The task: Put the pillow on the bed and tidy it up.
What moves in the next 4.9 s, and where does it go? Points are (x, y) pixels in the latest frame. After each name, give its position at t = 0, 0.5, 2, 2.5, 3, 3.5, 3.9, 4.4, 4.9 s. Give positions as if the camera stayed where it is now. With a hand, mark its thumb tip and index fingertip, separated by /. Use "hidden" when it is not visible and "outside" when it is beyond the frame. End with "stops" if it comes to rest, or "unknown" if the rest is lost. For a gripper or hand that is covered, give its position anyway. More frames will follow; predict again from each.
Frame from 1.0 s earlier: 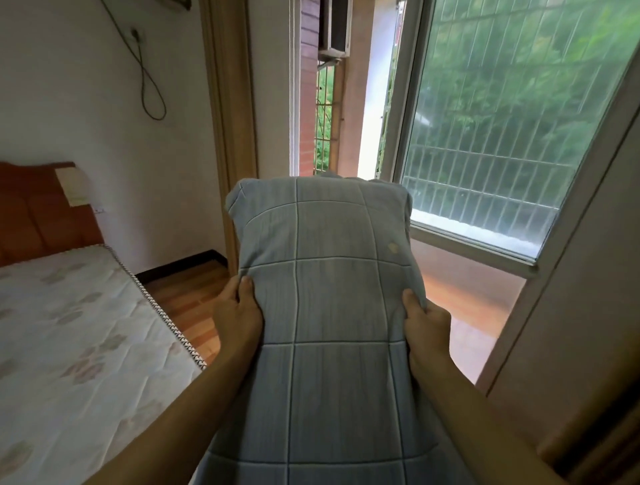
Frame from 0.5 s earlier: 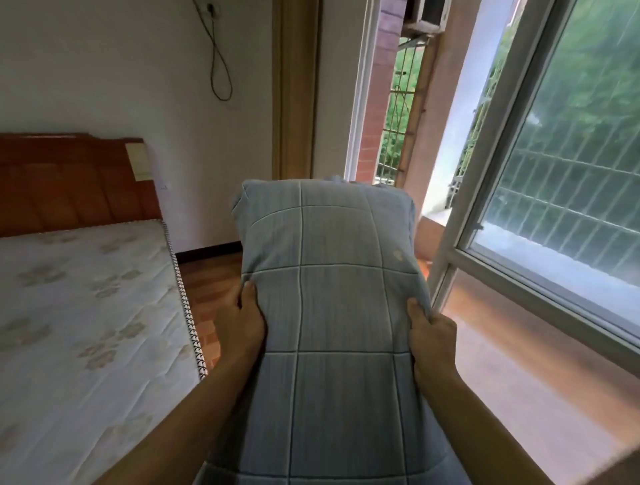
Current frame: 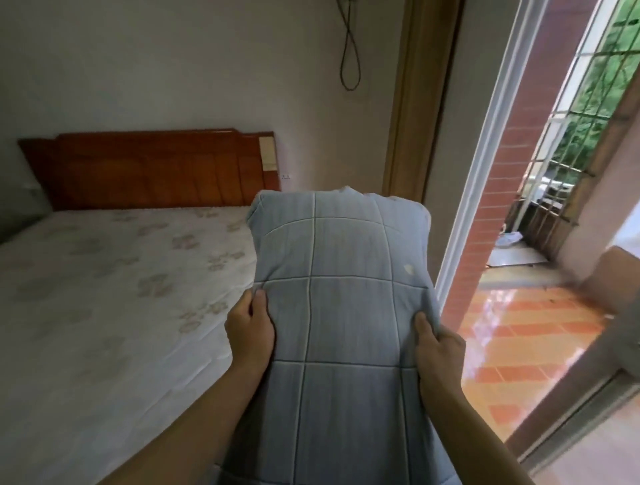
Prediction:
blue checked pillow: (342, 364) (291, 298) (190, 221) (132, 238) (87, 252) (41, 275) (38, 282) (40, 287) (40, 298)
left hand: (257, 294)/(263, 316) (214, 261)/(221, 276) (136, 206)/(142, 211) (83, 210)/(89, 212) (57, 222)/(60, 228) (9, 246)/(12, 252) (24, 274)/(19, 282) (14, 294)/outside outside
right hand: (418, 314)/(409, 334) (340, 249)/(335, 261) (209, 197)/(208, 201) (160, 231)/(164, 232) (127, 258)/(131, 261) (83, 280)/(82, 276) (55, 272)/(51, 273) (46, 263)/(44, 263) (56, 279)/(50, 278)

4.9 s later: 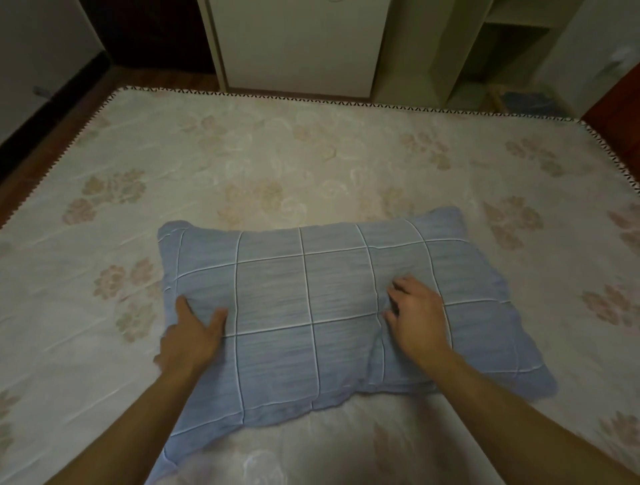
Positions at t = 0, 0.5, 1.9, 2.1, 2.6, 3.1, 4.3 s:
blue checked pillow: (325, 320) (322, 313) (331, 307) stops
left hand: (223, 309)/(183, 300) (186, 272)/(185, 280) (290, 274)/(281, 248) (262, 281)/(257, 278) (249, 293)/(248, 300) (221, 260)/(200, 250) (233, 269)/(212, 255)
right hand: (388, 316)/(391, 299) (395, 296)/(395, 300) (386, 293)/(395, 271) (398, 296)/(393, 292) (391, 295)/(390, 273) (443, 278)/(470, 270) (437, 293)/(466, 272)

